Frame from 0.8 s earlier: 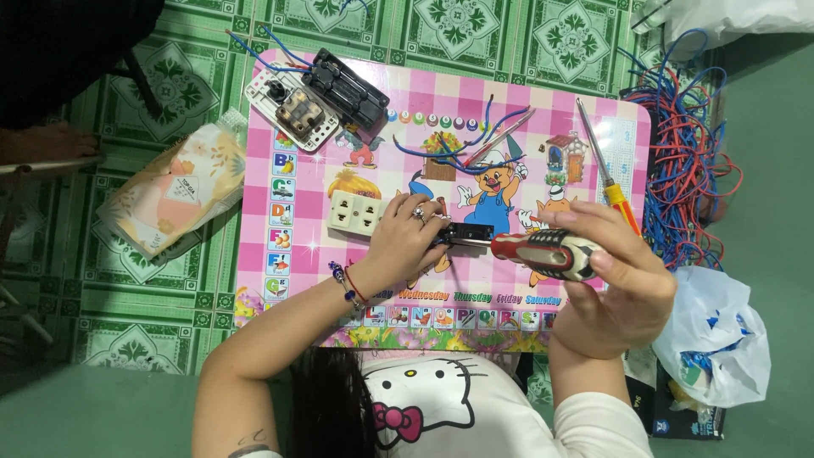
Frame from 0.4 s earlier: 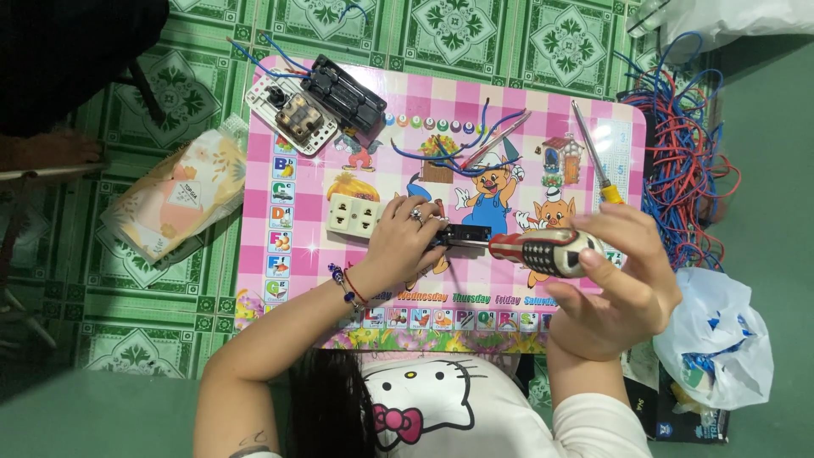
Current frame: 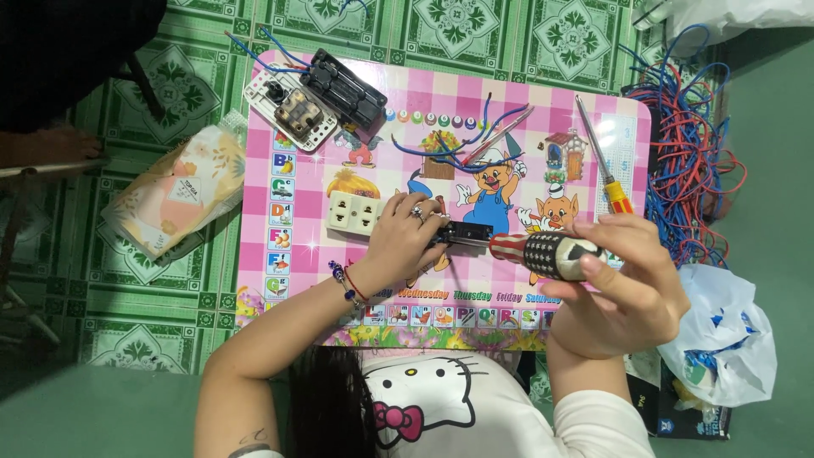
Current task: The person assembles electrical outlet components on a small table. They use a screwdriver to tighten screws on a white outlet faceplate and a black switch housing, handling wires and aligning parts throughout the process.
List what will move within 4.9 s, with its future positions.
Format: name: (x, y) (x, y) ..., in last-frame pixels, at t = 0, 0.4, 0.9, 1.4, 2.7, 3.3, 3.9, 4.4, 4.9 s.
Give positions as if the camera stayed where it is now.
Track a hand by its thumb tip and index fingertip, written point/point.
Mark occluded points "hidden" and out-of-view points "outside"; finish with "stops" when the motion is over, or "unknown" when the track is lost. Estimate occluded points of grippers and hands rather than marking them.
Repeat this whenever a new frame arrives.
screwdriver with stars-and-stripes handle: (544, 253) (534, 256) (537, 250) (544, 236) (546, 228) (546, 224) (543, 229) stops
cream outlet faceplate: (354, 212) (354, 212) (354, 212) (354, 212) (354, 212) (354, 212) (352, 219) (354, 226) (358, 230)
left hand: (444, 244)/(444, 218) (444, 245)/(444, 218) (444, 245)/(443, 219) (444, 246)/(444, 220) (436, 247)/(432, 236) (438, 239)/(432, 231) (421, 238)/(430, 227) (433, 231)/(439, 229) (449, 255)/(460, 225)
right hand: (537, 284)/(582, 264) (533, 275)/(574, 263) (512, 269)/(565, 257) (549, 261)/(587, 237) (523, 239)/(594, 221) (521, 237)/(593, 219) (520, 243)/(583, 230) (522, 244)/(585, 234) (522, 249)/(583, 238)

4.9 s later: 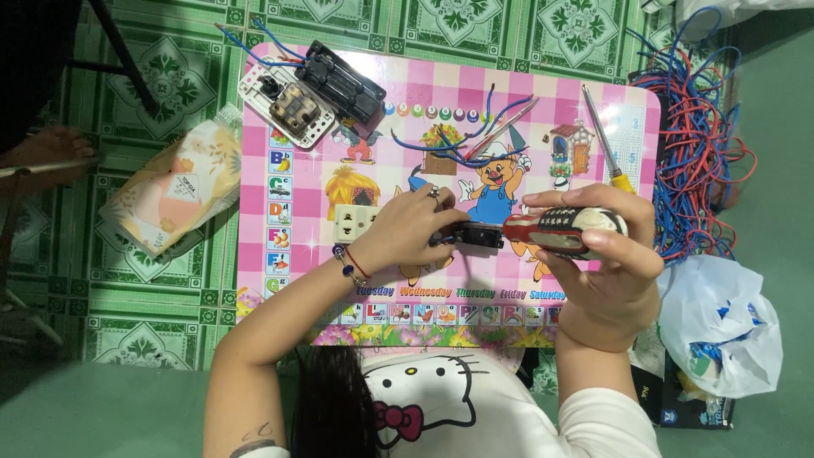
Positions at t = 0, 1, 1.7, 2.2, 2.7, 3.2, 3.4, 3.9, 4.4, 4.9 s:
screwdriver with stars-and-stripes handle: (555, 230) (554, 229) (558, 233) (567, 233) (563, 231) (562, 228) (574, 229) (565, 239) (558, 233) (555, 230)
right hand: (528, 247)/(594, 238) (532, 256)/(599, 223) (561, 264)/(630, 235) (580, 263)/(638, 239) (607, 266)/(636, 242) (560, 256)/(617, 230) (581, 249)/(636, 229) (589, 295)/(617, 242) (546, 251)/(593, 233) (546, 246)/(618, 239)

